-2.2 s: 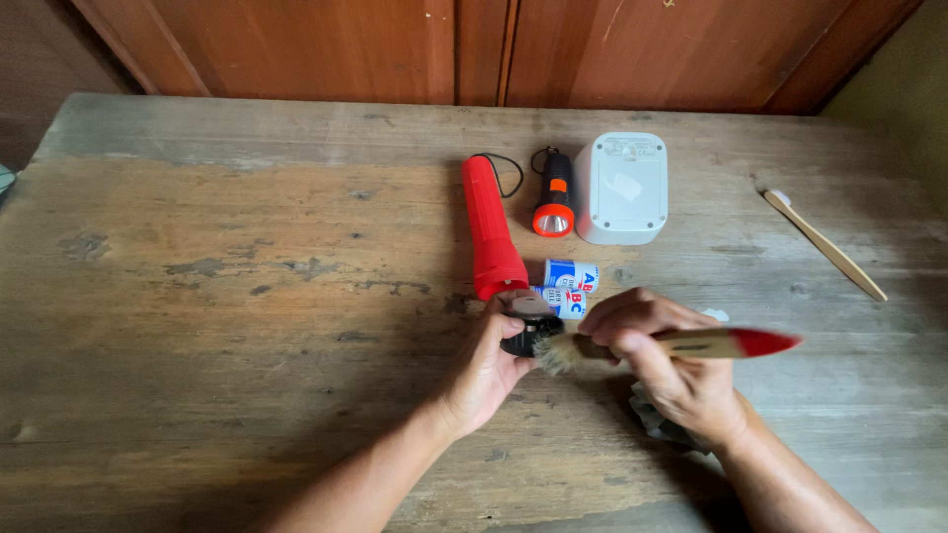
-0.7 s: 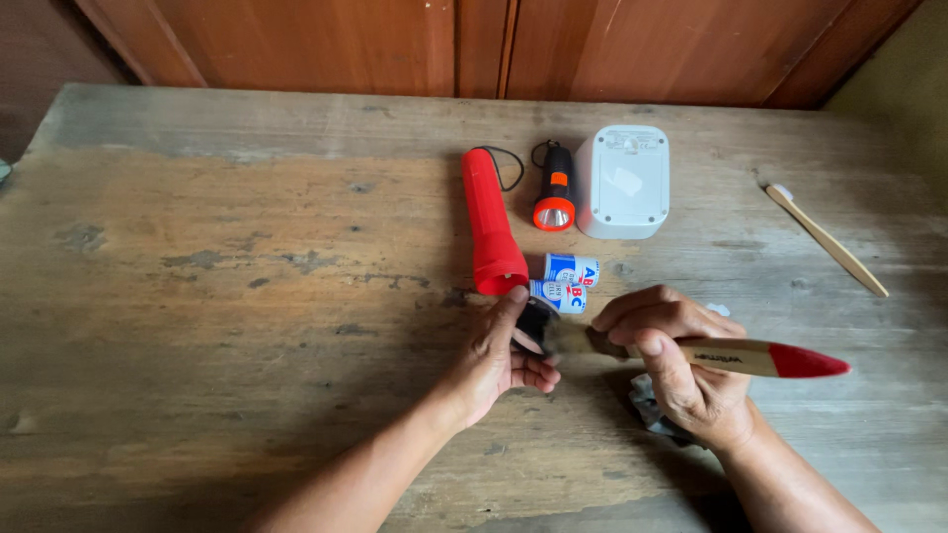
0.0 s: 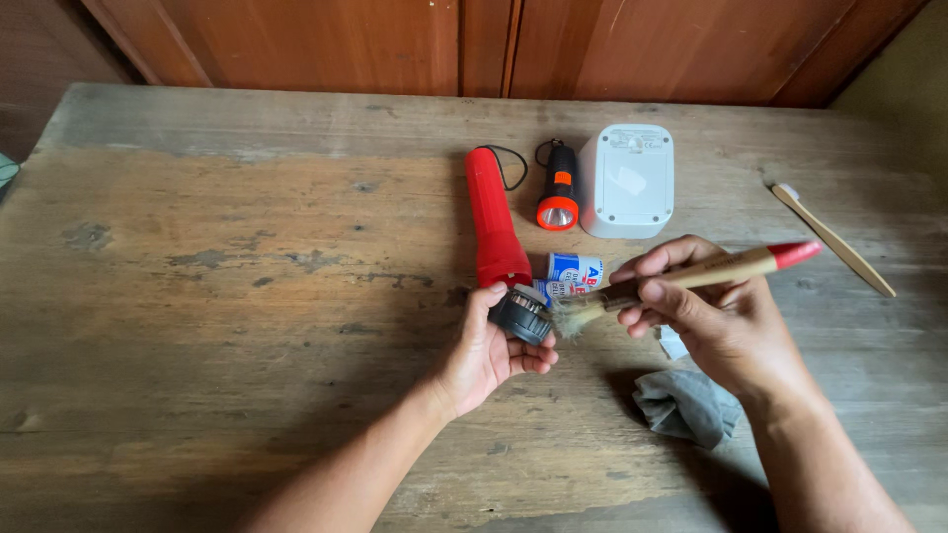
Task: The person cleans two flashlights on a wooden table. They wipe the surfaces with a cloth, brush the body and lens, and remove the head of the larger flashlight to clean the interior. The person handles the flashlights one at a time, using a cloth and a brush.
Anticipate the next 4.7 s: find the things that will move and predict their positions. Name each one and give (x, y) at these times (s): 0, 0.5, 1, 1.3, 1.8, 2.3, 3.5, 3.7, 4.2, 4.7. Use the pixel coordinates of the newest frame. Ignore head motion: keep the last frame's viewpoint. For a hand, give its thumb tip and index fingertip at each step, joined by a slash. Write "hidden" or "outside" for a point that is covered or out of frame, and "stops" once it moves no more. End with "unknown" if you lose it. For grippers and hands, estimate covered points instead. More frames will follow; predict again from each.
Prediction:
wooden paintbrush with red tip: (684, 280) (654, 306) (667, 337) (658, 332) (623, 340) (612, 327) (642, 305) (616, 312) (668, 291) (652, 307)
left hand: (494, 283)/(542, 320) (497, 286)/(541, 315) (509, 294)/(538, 306) (513, 294)/(531, 298) (519, 292)/(531, 300) (523, 295)/(527, 298) (511, 289)/(525, 295) (511, 289)/(530, 298) (508, 286)/(538, 306) (498, 279)/(531, 288)
right hand: (652, 287)/(642, 271) (612, 318)/(605, 317) (602, 335)/(609, 327) (600, 332)/(605, 323) (589, 344)/(589, 343) (583, 340)/(588, 335) (615, 316)/(616, 318) (604, 330)/(606, 325) (648, 286)/(640, 288) (629, 310)/(626, 299)

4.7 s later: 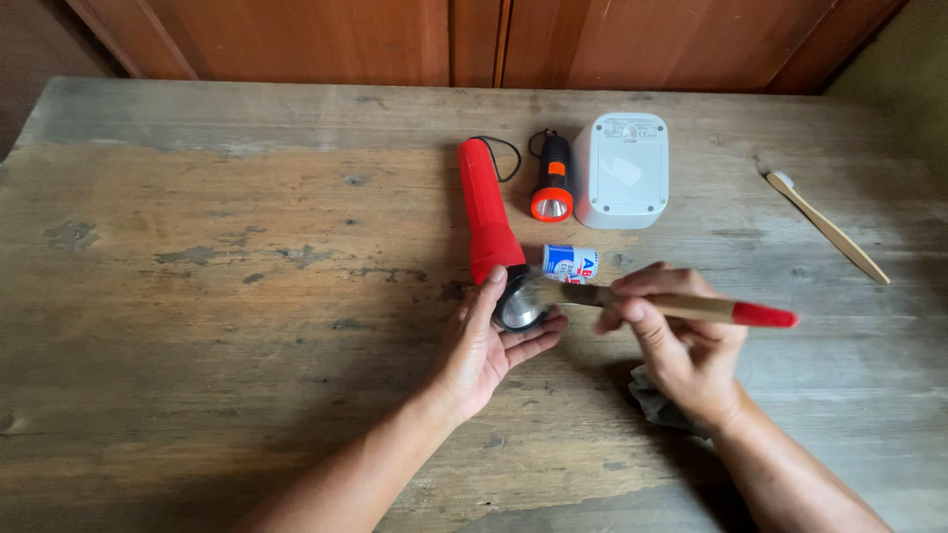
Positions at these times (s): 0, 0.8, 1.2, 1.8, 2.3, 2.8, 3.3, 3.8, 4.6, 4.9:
black flashlight head: (521, 301) (528, 300) (543, 312) (550, 330) (568, 332) (574, 343) (558, 336) (557, 338) (554, 338) (545, 332)
wooden paintbrush with red tip: (664, 303) (613, 324) (680, 275) (667, 277) (670, 280) (645, 290) (657, 268) stops
gray cloth: (661, 403) (661, 403) (661, 403) (661, 403) (661, 403) (661, 403) (678, 411) (607, 341) (595, 334) (593, 337)
left hand: (497, 274)/(530, 283) (507, 280)/(521, 281) (562, 344)/(536, 289) (573, 374)/(550, 292) (588, 373)/(570, 307) (590, 382)/(579, 319) (582, 373)/(566, 311) (585, 384)/(565, 299) (582, 387)/(558, 295) (580, 379)/(556, 291)
right hand: (632, 305)/(628, 295) (596, 337)/(591, 320) (663, 272)/(659, 281) (649, 277)/(634, 287) (653, 258)/(661, 262) (631, 265)/(662, 261) (652, 412)/(632, 355) (601, 354)/(593, 324) (582, 342)/(576, 311) (579, 352)/(576, 321)

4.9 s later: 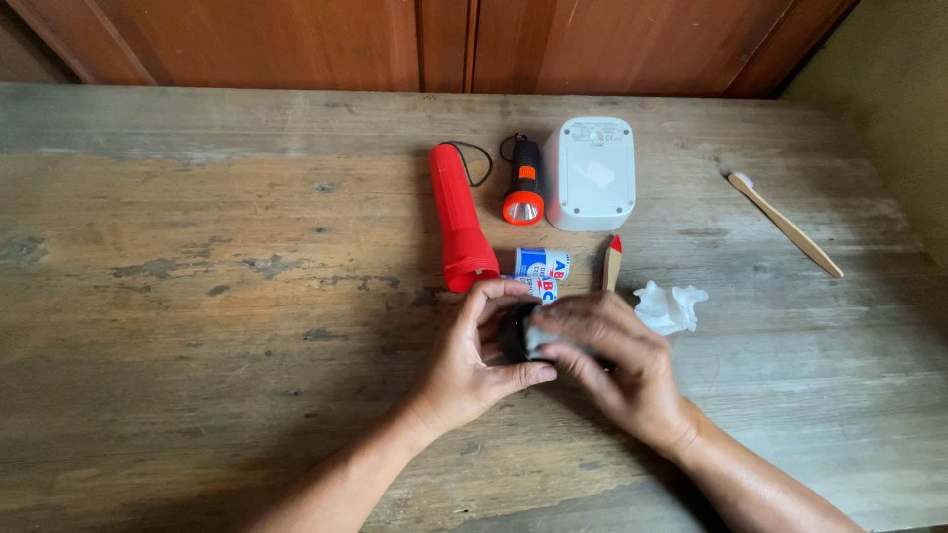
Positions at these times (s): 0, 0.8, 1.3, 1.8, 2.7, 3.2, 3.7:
black flashlight head: (520, 335) (546, 329) (530, 315) (526, 313) (604, 263) stops
gray cloth: (555, 339) (591, 332) (583, 346) (593, 332) (616, 354) (623, 351) (623, 350)
left hand: (555, 380)/(530, 294) (534, 337)/(528, 312) (507, 306)/(529, 282) (526, 319)/(521, 279) (605, 289)/(610, 242) (550, 308)/(550, 267) (543, 316)/(533, 277)
right hand: (553, 353)/(549, 323) (585, 310)/(578, 288) (562, 344)/(567, 320) (585, 330)/(583, 306) (615, 333)/(615, 315) (602, 348)/(589, 318) (611, 338)/(595, 307)

